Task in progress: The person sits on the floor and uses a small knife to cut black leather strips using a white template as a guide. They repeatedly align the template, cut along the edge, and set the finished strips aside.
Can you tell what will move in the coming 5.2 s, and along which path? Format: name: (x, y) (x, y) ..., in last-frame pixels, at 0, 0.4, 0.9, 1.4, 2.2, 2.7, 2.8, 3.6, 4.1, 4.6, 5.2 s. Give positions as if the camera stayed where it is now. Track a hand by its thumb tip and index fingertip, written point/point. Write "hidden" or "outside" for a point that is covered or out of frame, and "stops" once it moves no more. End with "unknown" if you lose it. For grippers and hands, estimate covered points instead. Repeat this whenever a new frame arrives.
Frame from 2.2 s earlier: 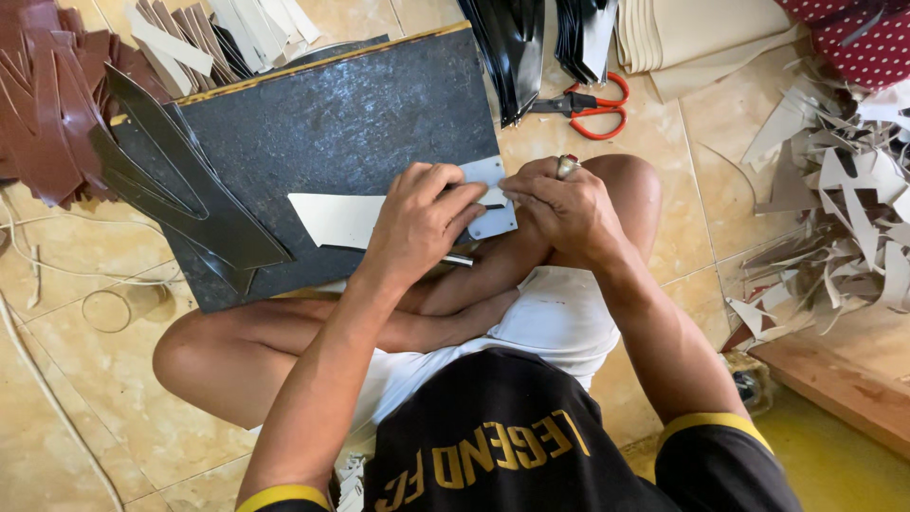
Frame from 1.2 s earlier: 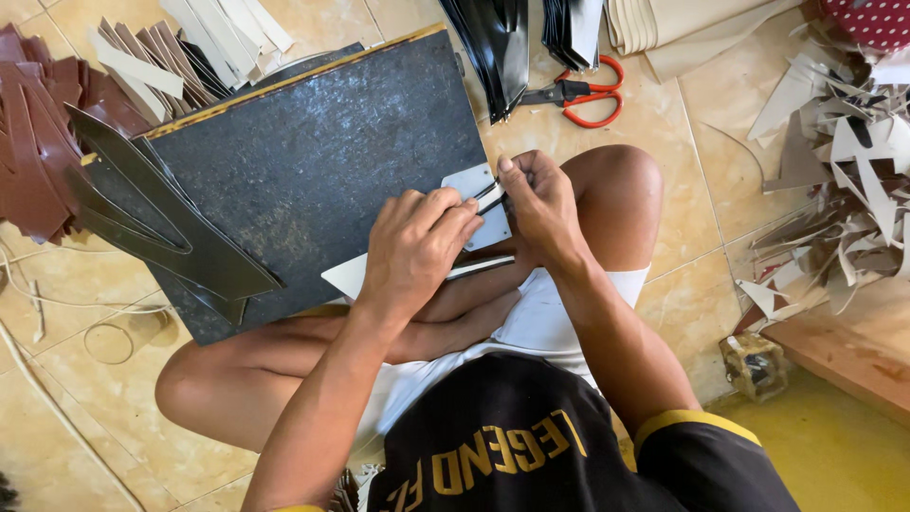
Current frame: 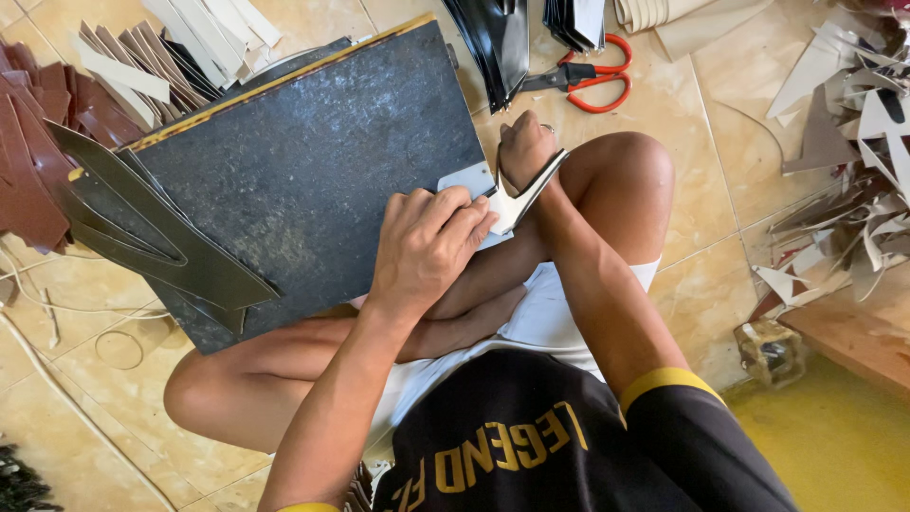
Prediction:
Y-shaped black leather piece with white backing: (509, 208) (521, 181) (568, 192) outside outside hidden hidden hidden hidden hidden hidden
Y-shaped black leather piece with white backing: (196, 262) (196, 262) (196, 262) (196, 262) (163, 247) (173, 248) (183, 266) (361, 327) (473, 249) (470, 251) (479, 250)
left hand: (493, 218)/(483, 211) (499, 224)/(506, 194) (474, 233)/(479, 200) (225, 289)/(189, 272) (257, 260)/(173, 265) (239, 268)/(175, 278) (224, 272)/(166, 279) (322, 388)/(210, 365) (470, 242)/(462, 211) (466, 239)/(458, 230) (479, 231)/(476, 215)
right hand: (505, 129)/(520, 130) (531, 103)/(549, 99) (722, 109)/(612, 112) (510, 10)/outside (565, 13)/outside (478, 67)/outside (485, 63)/(548, 4) (415, 312)/(404, 280) (502, 238)/(491, 211) (517, 233)/(479, 210) (496, 170)/(498, 177)

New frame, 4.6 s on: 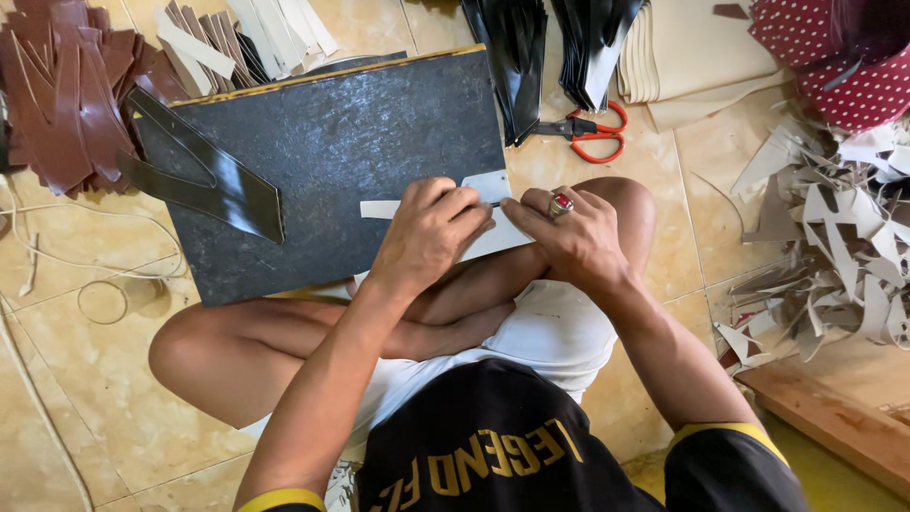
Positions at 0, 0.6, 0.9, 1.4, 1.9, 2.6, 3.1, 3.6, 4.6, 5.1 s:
Y-shaped black leather piece with white backing: (491, 238) (498, 237) (512, 231) (523, 227) (521, 219) (684, 163) (419, 234) (369, 226) (394, 247) (479, 185)
left hand: (490, 225)/(486, 214) (503, 219)/(503, 204) (505, 219)/(504, 205) (509, 217)/(507, 201) (518, 221)/(525, 204) (545, 257)/(543, 218) (401, 244)/(396, 201) (481, 234)/(485, 218) (494, 231)/(495, 223) (504, 232)/(503, 220)
right hand: (533, 229)/(506, 202) (517, 180)/(517, 189) (519, 173)/(520, 187) (509, 171)/(515, 183) (502, 173)/(509, 178) (684, 209)/(688, 195) (535, 235)/(533, 220) (513, 230)/(506, 218) (519, 193)/(517, 212) (514, 187)/(514, 205)

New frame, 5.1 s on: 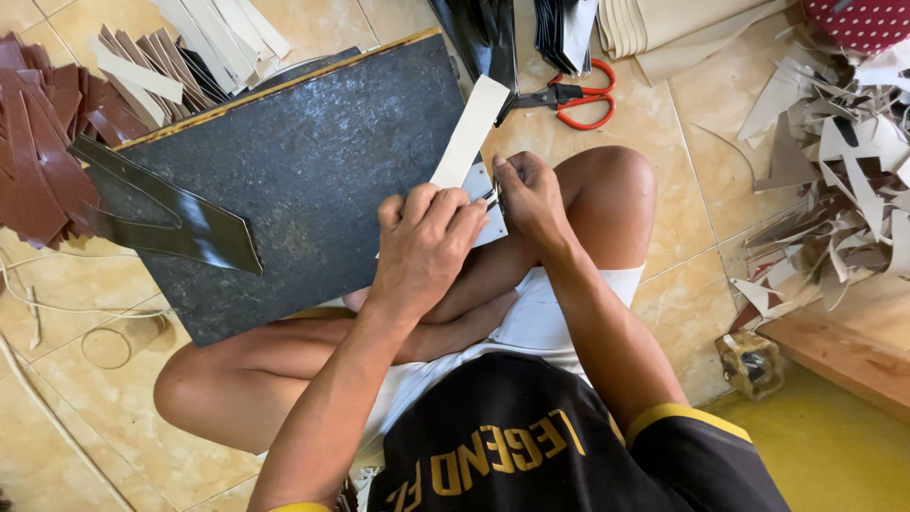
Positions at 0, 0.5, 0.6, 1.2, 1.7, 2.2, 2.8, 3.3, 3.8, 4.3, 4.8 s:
Y-shaped black leather piece with white backing: (452, 171) (476, 168) (475, 166) (471, 212) (470, 220) (492, 230) (498, 219) (519, 176) (528, 159) (522, 144) (588, 112)
left hand: (485, 220)/(482, 208) (506, 222)/(513, 201) (506, 222)/(512, 202) (472, 238)/(463, 201) (464, 223)/(460, 194) (468, 235)/(459, 221) (458, 239)/(457, 227) (492, 226)/(489, 215) (493, 232)/(491, 223) (498, 234)/(500, 221) (500, 247)/(510, 218)
right hand: (498, 159)/(501, 178) (503, 146)/(508, 162) (513, 133)/(512, 151) (495, 192)/(522, 158) (510, 222)/(475, 202) (507, 206)/(508, 182) (515, 245)/(479, 223) (505, 194)/(498, 198) (502, 171)/(501, 194) (499, 156)/(496, 156) (560, 114)/(555, 105)

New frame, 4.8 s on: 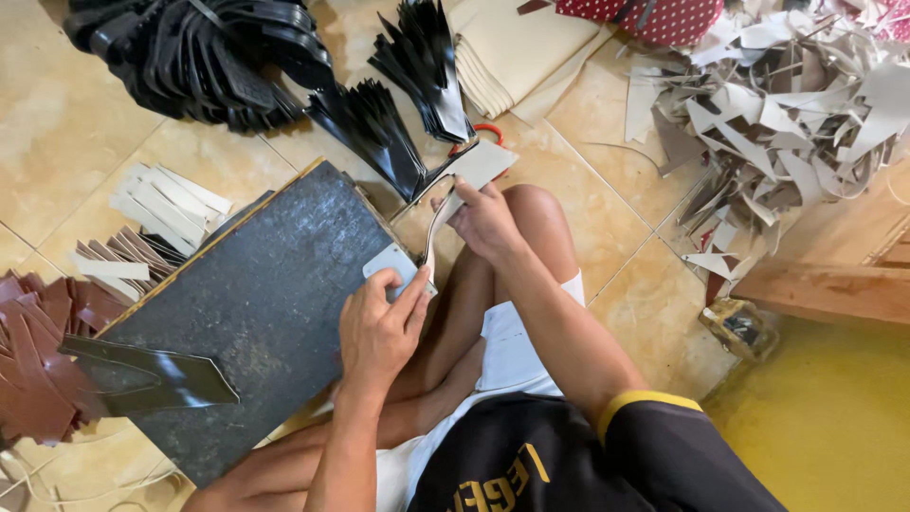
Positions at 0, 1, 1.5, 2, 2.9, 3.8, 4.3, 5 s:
Y-shaped black leather piece with white backing: (469, 171) (293, 363) (279, 357) (315, 375) (421, 308) (441, 261) (469, 223) (459, 93)
left hand: (429, 295)/(426, 268) (394, 303)/(377, 275) (377, 299)/(377, 282) (393, 281)/(387, 274) (396, 284)/(385, 281) (407, 287)/(407, 264) (409, 283)/(396, 245) (401, 278)/(392, 251)
right hand: (459, 179)/(454, 173) (393, 282)/(391, 265) (420, 274)/(393, 266) (405, 238)/(416, 248) (411, 221)/(422, 234) (443, 214)/(453, 201) (530, 150)/(461, 166) (436, 134)/(490, 88)

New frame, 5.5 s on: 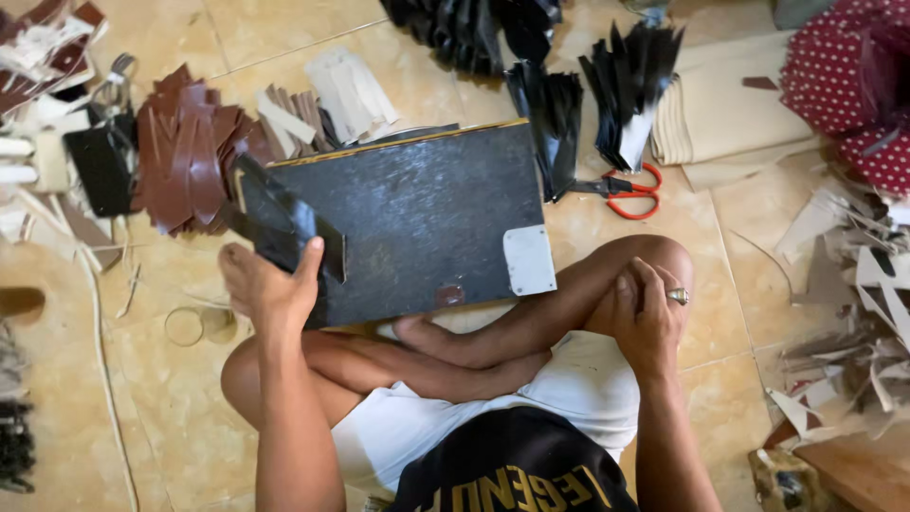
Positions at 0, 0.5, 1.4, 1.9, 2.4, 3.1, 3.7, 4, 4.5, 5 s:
Y-shaped black leather piece with white backing: (296, 235) (407, 220) (528, 314) (547, 344) (506, 303) (519, 276) (515, 275) (522, 273) (526, 279) (545, 261)
left hand: (315, 246)/(238, 239) (393, 249)/(401, 229) (497, 279)/(485, 250) (524, 335)/(479, 248) (465, 317)/(391, 284) (522, 270)/(523, 249) (517, 266)/(518, 255) (518, 262)/(516, 259) (530, 261)/(518, 254) (532, 257)/(523, 251)
right hand: (622, 277)/(637, 258) (600, 286)/(610, 266) (609, 266)/(590, 219) (588, 292)/(549, 251) (526, 282)/(522, 264) (548, 262)/(543, 245) (549, 257)/(534, 251) (555, 246)/(547, 233) (553, 231)/(548, 249) (550, 225)/(547, 244)

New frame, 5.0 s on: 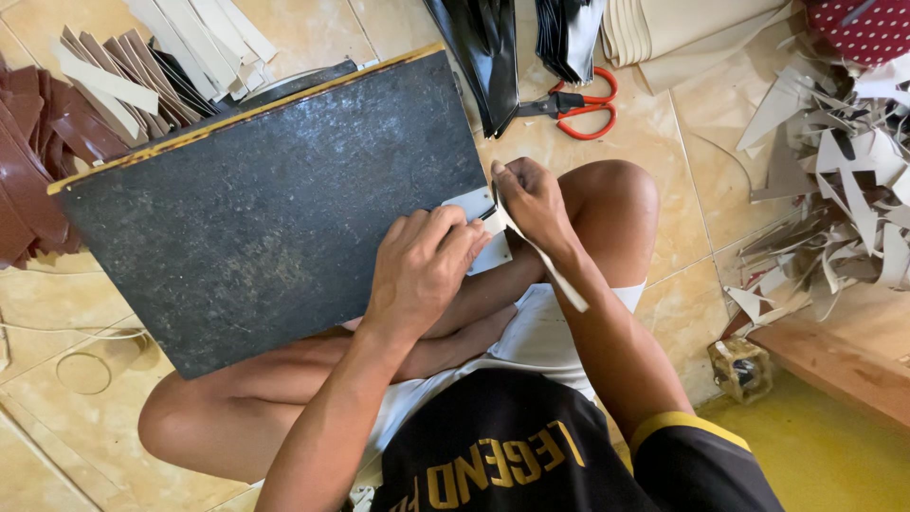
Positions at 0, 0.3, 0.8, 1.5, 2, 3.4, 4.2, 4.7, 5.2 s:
Y-shaped black leather piece with white backing: (500, 222) (496, 223) (497, 228) (604, 129) (465, 258) (344, 294) (441, 201) (452, 204) (462, 208)
left hand: (487, 240)/(473, 236) (490, 241)/(477, 237) (503, 244)/(484, 244) (505, 262)/(502, 235) (473, 278)/(452, 230) (469, 255)/(469, 251) (489, 255)/(481, 242) (490, 259)/(486, 240) (505, 253)/(490, 242)
right hand: (497, 165)/(498, 185) (489, 165)/(498, 181) (491, 162)/(505, 169) (655, 73)/(664, 78) (485, 341)/(500, 322) (518, 211)/(513, 195) (502, 179)/(503, 198) (491, 175)/(495, 191) (488, 170)/(489, 180)

